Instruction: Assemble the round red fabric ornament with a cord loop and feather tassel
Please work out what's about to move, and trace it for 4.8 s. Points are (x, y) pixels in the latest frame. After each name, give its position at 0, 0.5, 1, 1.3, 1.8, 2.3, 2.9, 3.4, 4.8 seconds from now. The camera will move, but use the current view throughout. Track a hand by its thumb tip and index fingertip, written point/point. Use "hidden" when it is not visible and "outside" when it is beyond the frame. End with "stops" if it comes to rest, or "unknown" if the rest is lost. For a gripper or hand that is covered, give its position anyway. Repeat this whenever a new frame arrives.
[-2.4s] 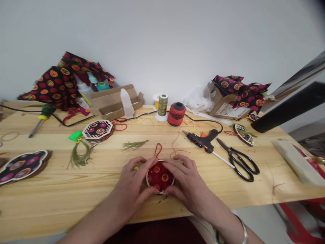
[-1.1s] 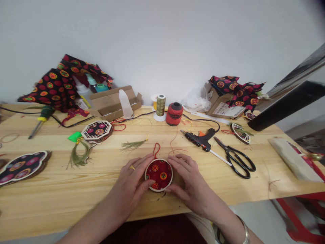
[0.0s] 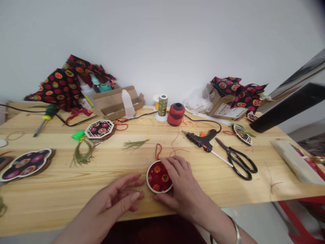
round red fabric ornament with wooden rim and cord loop: (160, 177) (159, 177) (159, 156) (153, 144) (152, 148) (149, 144) stops
left hand: (141, 190)/(146, 178) (149, 168)/(160, 170) (162, 142)/(165, 148) (155, 130)/(159, 134) (157, 135)/(159, 139) (149, 134)/(153, 133) (151, 135)/(155, 135) stops
right hand: (159, 196)/(161, 160) (159, 200)/(163, 151) (162, 174)/(162, 126) (155, 160)/(155, 115) (153, 164)/(153, 121) (171, 133)/(160, 123) (160, 147)/(154, 144) (160, 147)/(155, 148) (160, 148)/(154, 149)

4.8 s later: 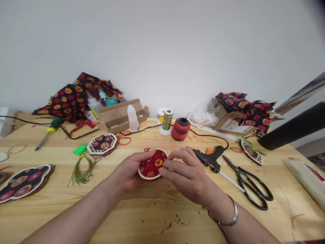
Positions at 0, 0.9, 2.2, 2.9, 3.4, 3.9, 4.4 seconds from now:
round red fabric ornament with wooden rim and cord loop: (153, 165) (153, 163) (160, 173) (165, 161) (165, 157) (164, 158) (165, 162)
left hand: (156, 153)/(161, 154) (153, 150)/(156, 151) (165, 156)/(165, 165) (161, 150)/(167, 154) (164, 157)/(167, 154) (164, 157)/(166, 155) (165, 160)/(168, 158)
right hand: (167, 172)/(160, 173) (173, 166)/(162, 150) (167, 157)/(175, 170) (173, 148)/(179, 162) (175, 146)/(177, 160) (174, 147)/(174, 160) (174, 146)/(174, 159)

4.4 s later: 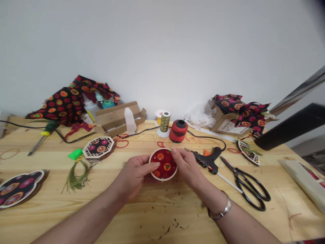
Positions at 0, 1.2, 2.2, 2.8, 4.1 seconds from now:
round red fabric ornament with wooden rim and cord loop: (163, 165) (167, 166) (167, 167) (153, 146) (147, 144)
olive green feather tassel: (127, 164) (127, 164) (127, 164) hidden (158, 181)
left hand: (163, 163)/(166, 161) (165, 165)/(160, 145) (167, 174)/(170, 168) (154, 153)/(154, 146) (147, 150)/(147, 142)
right hand: (171, 148)/(172, 162) (170, 150)/(169, 161) (170, 149)/(168, 160) (173, 149)/(172, 155) (165, 154)/(166, 161)

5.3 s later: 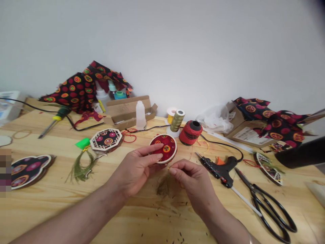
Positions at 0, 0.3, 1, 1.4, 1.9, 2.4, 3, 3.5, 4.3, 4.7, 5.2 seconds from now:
olive green feather tassel: (165, 184) (164, 185) (163, 183) (162, 184) (163, 187) (162, 188) (159, 188) (158, 189) (168, 188) stops
right hand: (170, 169)/(171, 172) (169, 168)/(170, 172) (169, 168)/(169, 173) (169, 169)/(168, 172) (168, 169)/(170, 172) (168, 170)/(172, 171) (170, 170)/(172, 166) (173, 170)/(169, 169) (177, 169)/(173, 173) (176, 168)/(172, 171) (187, 152)/(179, 159)

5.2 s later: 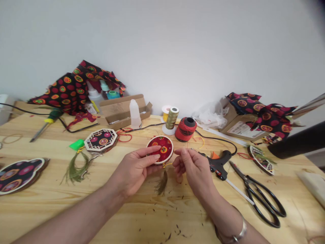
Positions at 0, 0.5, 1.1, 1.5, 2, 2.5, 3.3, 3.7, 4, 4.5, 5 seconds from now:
round red fabric ornament with wooden rim and cord loop: (159, 150) (163, 154) (164, 154) (164, 154) (166, 158) (166, 158) (166, 157) (160, 149) stops
olive green feather tassel: (163, 183) (164, 187) (164, 188) (164, 187) (164, 189) (165, 190) (165, 189) (162, 184) stops
left hand: (161, 156)/(162, 148) (162, 160)/(165, 152) (163, 160)/(165, 152) (163, 159)/(165, 152) (166, 163)/(169, 156) (167, 163)/(169, 156) (166, 161)/(168, 153) (159, 156)/(160, 147) (158, 154)/(159, 145) (161, 156)/(161, 148) (158, 154)/(159, 146)
right hand: (181, 148)/(174, 156) (171, 155)/(175, 167) (172, 155)/(177, 168) (172, 155)/(177, 169) (176, 150)/(179, 164) (176, 151)/(180, 164) (176, 150)/(178, 162) (173, 151)/(174, 163) (165, 164)/(162, 165) (167, 167)/(162, 168) (172, 160)/(167, 159)

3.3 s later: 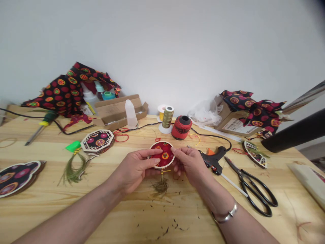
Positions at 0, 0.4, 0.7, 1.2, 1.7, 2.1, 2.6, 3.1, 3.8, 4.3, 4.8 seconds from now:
round red fabric ornament with wooden rim and cord loop: (161, 155) (156, 148) (154, 147) (156, 148) (155, 147) (155, 148) (157, 149) (158, 150) (156, 148) (158, 151) (159, 151)
olive green feather tassel: (161, 186) (159, 181) (158, 180) (158, 182) (157, 180) (157, 180) (159, 181) (159, 183) (158, 180) (159, 182) (160, 182)
left hand: (162, 159)/(164, 151) (155, 154)/(156, 146) (154, 152)/(155, 144) (157, 154)/(157, 146) (154, 152)/(155, 144) (154, 153)/(156, 145) (156, 155)/(157, 147) (156, 154)/(159, 147) (155, 153)/(157, 146) (157, 156)/(159, 147) (157, 156)/(159, 148)
right hand: (171, 147)/(174, 160) (169, 149)/(170, 161) (161, 162)/(159, 163) (163, 165)/(158, 165) (167, 157)/(163, 157) (165, 161)/(161, 164) (164, 164)/(162, 168) (163, 163)/(158, 159) (166, 160)/(162, 161) (164, 164)/(161, 166) (164, 163)/(158, 158)

